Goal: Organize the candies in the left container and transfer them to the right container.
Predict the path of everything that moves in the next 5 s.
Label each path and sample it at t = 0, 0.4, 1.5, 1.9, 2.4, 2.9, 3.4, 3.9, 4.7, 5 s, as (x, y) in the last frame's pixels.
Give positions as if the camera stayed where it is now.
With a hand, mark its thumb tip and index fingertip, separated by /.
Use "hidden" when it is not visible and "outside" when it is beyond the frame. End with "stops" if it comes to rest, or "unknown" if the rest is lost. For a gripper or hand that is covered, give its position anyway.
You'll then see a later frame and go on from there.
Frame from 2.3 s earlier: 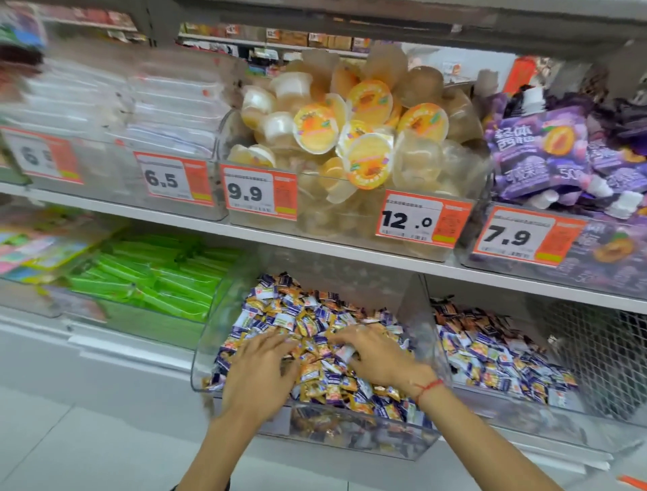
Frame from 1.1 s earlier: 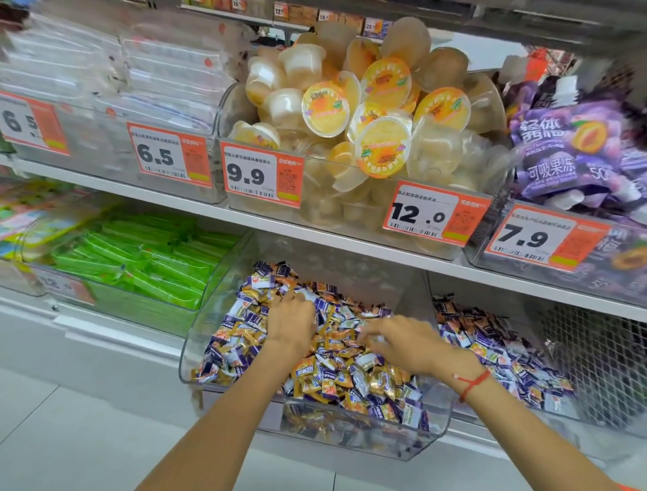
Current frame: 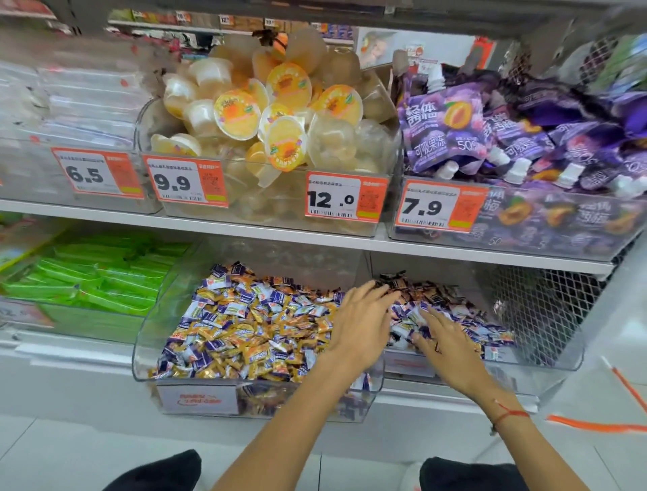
small bunch of purple and white candies: hidden hidden (235, 328) (258, 329) (261, 304) (294, 310) (337, 304) hidden hidden hidden
left hand: (386, 308)/(396, 284) (185, 322)/(184, 295) (153, 318)/(159, 306) (151, 320)/(159, 303) (181, 334)/(201, 308) (253, 308)/(249, 299) (304, 315)/(291, 293) (273, 325)/(273, 313) (142, 341)/(151, 322) (142, 339)/(153, 324)
right hand: (414, 335)/(418, 310) (328, 308)/(319, 308) (239, 332)/(227, 320) (244, 336)/(231, 298) (248, 313)/(250, 314) (287, 283)/(274, 296) (324, 299)/(321, 293) (386, 311)/(387, 293) (241, 313)/(237, 306) (238, 316)/(227, 303)

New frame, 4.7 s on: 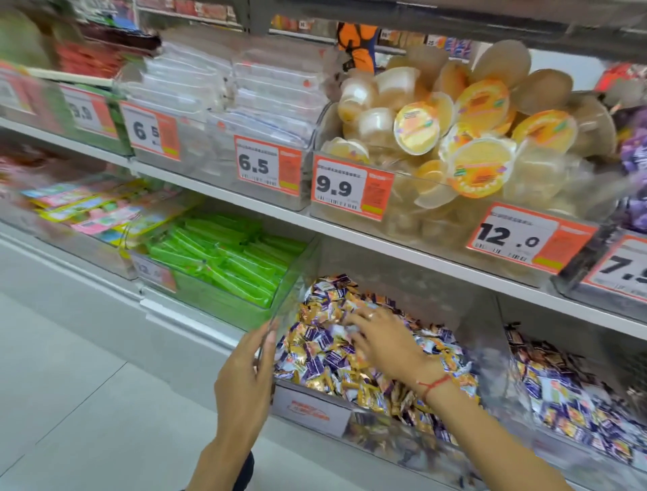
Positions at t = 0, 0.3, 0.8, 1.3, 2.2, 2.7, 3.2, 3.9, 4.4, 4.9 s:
small bunch of purple and white candies: hidden hidden hidden hidden (367, 326) (349, 373) (408, 353) (557, 368) hidden hidden
purple and white wrapped candy: hidden hidden hidden hidden hidden (328, 348) (351, 357) hidden hidden hidden
left hand: (272, 336)/(277, 317) (272, 334)/(278, 319) (271, 336)/(278, 319) (271, 333)/(277, 318) (308, 338)/(313, 330) (331, 353)/(328, 344) (350, 363)/(347, 350) (456, 358)/(460, 334) (397, 367)/(394, 348) (402, 373)/(404, 350)
right hand: (350, 328)/(343, 318) (352, 332)/(342, 315) (357, 332)/(346, 332) (350, 308)/(336, 290) (358, 330)/(364, 317) (347, 382)/(341, 353) (402, 337)/(391, 332) (544, 348)/(538, 346) (516, 366)/(520, 340) (422, 394)/(422, 368)

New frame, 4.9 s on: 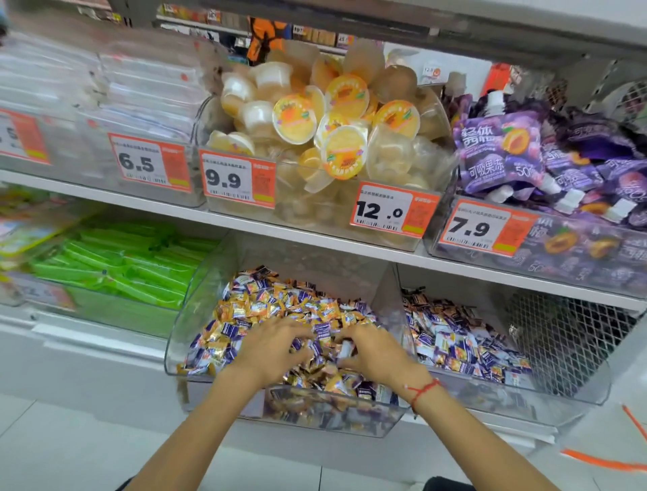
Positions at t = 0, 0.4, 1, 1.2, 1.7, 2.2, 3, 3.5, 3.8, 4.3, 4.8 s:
small bunch of purple and white candies: (345, 349) (350, 316) (333, 337) (329, 313) (319, 306) (311, 300) (263, 302) (296, 317) (341, 323) hidden hidden
small bunch of purple and white candies: hidden hidden (278, 330) (251, 314) (244, 319) (241, 311) (236, 302) (267, 312) hidden hidden hidden
left hand: (315, 347)/(318, 326) (280, 330)/(289, 332) (282, 334)/(275, 307) (260, 317)/(249, 290) (257, 315)/(246, 297) (253, 306)/(242, 293) (243, 302)/(233, 284) (278, 314)/(274, 299) (323, 335)/(321, 305) (301, 365)/(304, 348) (273, 360)/(278, 342)
right hand: (336, 361)/(337, 339) (344, 316)/(334, 317) (323, 334)/(319, 329) (334, 308)/(327, 314) (314, 269)/(318, 277) (303, 305)/(303, 297) (253, 310)/(253, 291) (289, 304)/(281, 301) (329, 312)/(323, 313) (410, 325)/(426, 306) (345, 332)/(337, 319)

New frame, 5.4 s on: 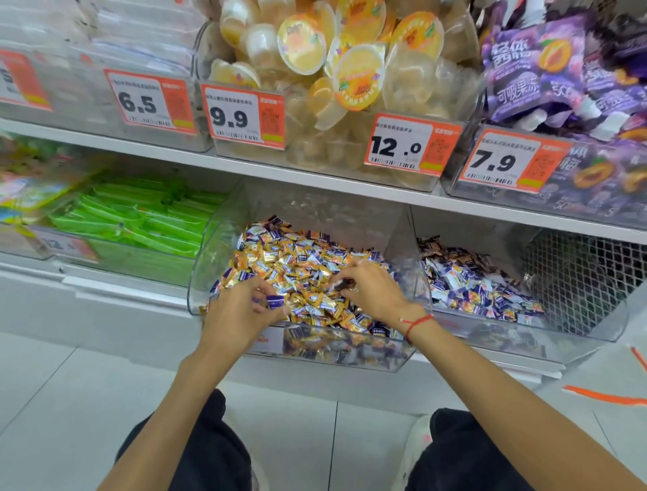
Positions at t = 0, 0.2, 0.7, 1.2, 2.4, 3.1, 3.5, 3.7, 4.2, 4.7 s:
purple and white wrapped candy: (275, 302) (290, 286) (330, 281) hidden hidden hidden hidden hidden hidden hidden
small bunch of purple and white candies: (344, 285) (356, 276) (346, 296) hidden hidden hidden hidden hidden hidden hidden
small bunch of purple and white candies: hidden hidden hidden hidden hidden (263, 284) (274, 276) (307, 259) (281, 274) (269, 286)
left hand: (290, 306)/(274, 296) (304, 291)/(294, 280) (328, 269)/(328, 275) (329, 294)/(335, 277) (197, 280)/(205, 265) stops
right hand: (340, 293)/(332, 281) (343, 280)/(348, 268) (330, 276)/(324, 269) (430, 276)/(430, 265) (245, 287)/(230, 277) (272, 282)/(250, 276) (269, 279)/(261, 271) (303, 260)/(301, 246) (258, 282)/(264, 286) (254, 297)/(263, 289)

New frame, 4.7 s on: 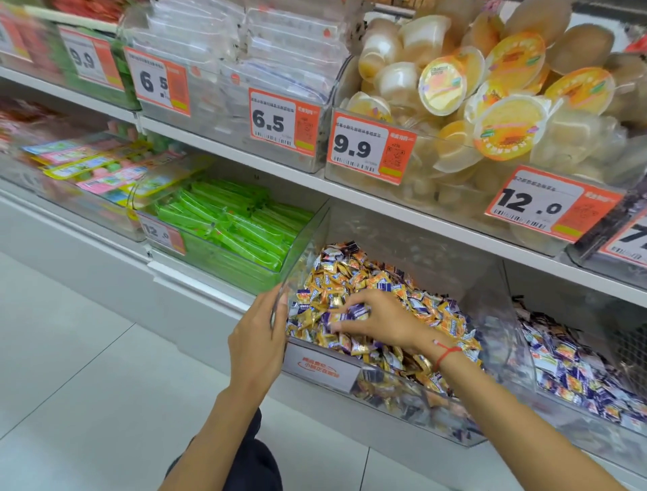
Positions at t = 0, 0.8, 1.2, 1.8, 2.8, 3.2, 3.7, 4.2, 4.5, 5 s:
small bunch of purple and white candies: (347, 316) (367, 303) (565, 319) hidden hidden hidden hidden hidden hidden hidden
purple and white wrapped candy: hidden hidden hidden hidden (362, 319) (384, 303) hidden hidden hidden hidden
small bunch of purple and white candies: hidden hidden hidden hidden hidden hidden hidden (416, 314) (503, 321) hidden
left hand: (282, 298)/(286, 281) (285, 295)/(280, 278) (389, 295)/(397, 280) (391, 299)/(397, 282) (364, 322)/(362, 296) (404, 312)/(397, 289) (372, 327)/(360, 320) (407, 316)/(407, 323) (456, 326)/(453, 320) (410, 339)/(410, 306)
right hand: (330, 325)/(338, 317) (347, 303)/(345, 304) (547, 304)/(549, 309) (510, 341)/(514, 316) (417, 299)/(421, 305) (384, 290)/(384, 297) (391, 346)/(396, 333) (432, 308)/(419, 325) (492, 308)/(485, 322) (514, 339)/(521, 319)

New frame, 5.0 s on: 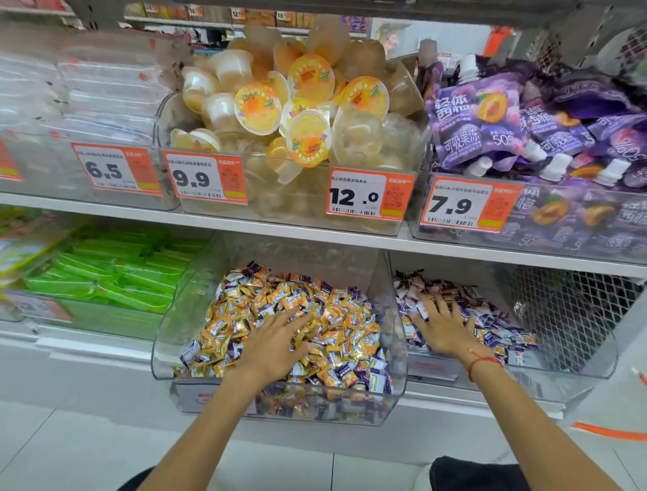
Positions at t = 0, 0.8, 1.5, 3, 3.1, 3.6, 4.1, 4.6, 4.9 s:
small bunch of purple and white candies: hidden hidden (293, 315) (308, 356) (291, 359) (324, 309) (329, 305) (334, 300) (418, 302)
purple and white wrapped candy: hidden hidden hidden hidden hidden hidden (216, 314) (253, 317) (273, 318)
left hand: (312, 341)/(311, 310) (173, 331)/(158, 310) (183, 339)/(165, 313) (259, 341)/(272, 344) (236, 332)/(255, 335) (281, 358)/(273, 347) (228, 313)/(230, 307) (273, 357)/(248, 347) (280, 315)/(269, 324)
right hand: (408, 312)/(415, 292) (268, 299)/(259, 296) (278, 327)/(282, 318) (296, 381)/(272, 365) (282, 372)/(268, 360) (312, 312)/(328, 309) (273, 320)/(275, 316) (311, 300)/(312, 305) (398, 294)/(400, 300)

